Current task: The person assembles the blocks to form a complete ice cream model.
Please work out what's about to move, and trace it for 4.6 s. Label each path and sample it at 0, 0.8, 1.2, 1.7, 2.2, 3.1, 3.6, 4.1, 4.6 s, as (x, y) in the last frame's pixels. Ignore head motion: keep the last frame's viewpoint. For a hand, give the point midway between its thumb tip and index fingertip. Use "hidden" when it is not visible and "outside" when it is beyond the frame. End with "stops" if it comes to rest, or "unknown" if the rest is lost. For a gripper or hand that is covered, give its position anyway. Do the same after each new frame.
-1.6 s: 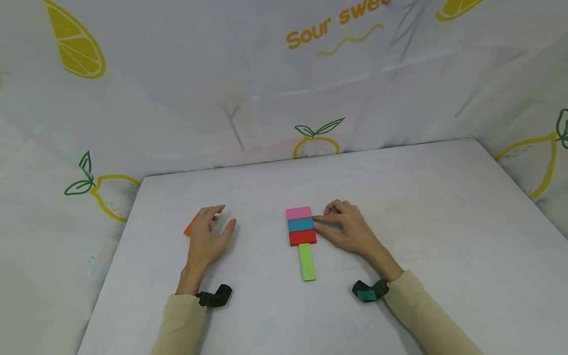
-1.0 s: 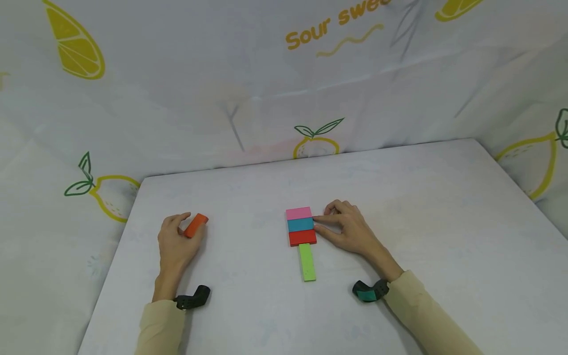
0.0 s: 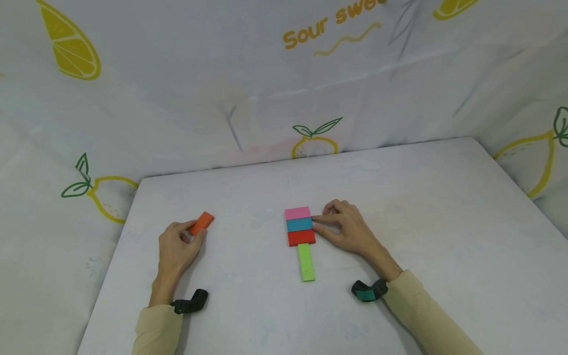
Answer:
orange rectangular block: (201, 224) (205, 222) (210, 220) (218, 219) (222, 218) (236, 214) (246, 212) (251, 211) (254, 211)
left hand: (204, 227) (208, 225) (213, 223) (221, 223) (226, 221) (241, 218) (250, 216) (256, 214) (260, 213)

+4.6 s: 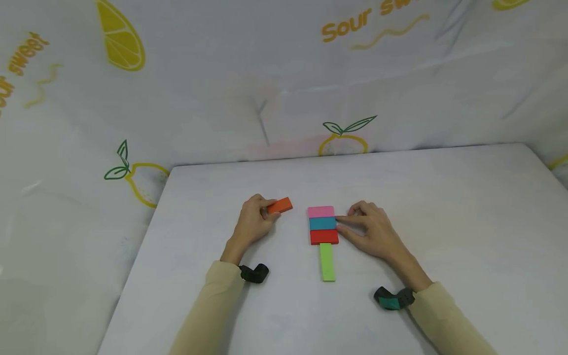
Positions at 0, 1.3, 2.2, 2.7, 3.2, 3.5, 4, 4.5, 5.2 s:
orange rectangular block: (280, 206) (295, 204) (297, 204) (299, 203) (299, 203) (299, 203) (304, 203) (308, 202) (312, 202)
left hand: (284, 209) (299, 205) (302, 203) (295, 202) (297, 204) (298, 203) (302, 203) (307, 203) (310, 203)

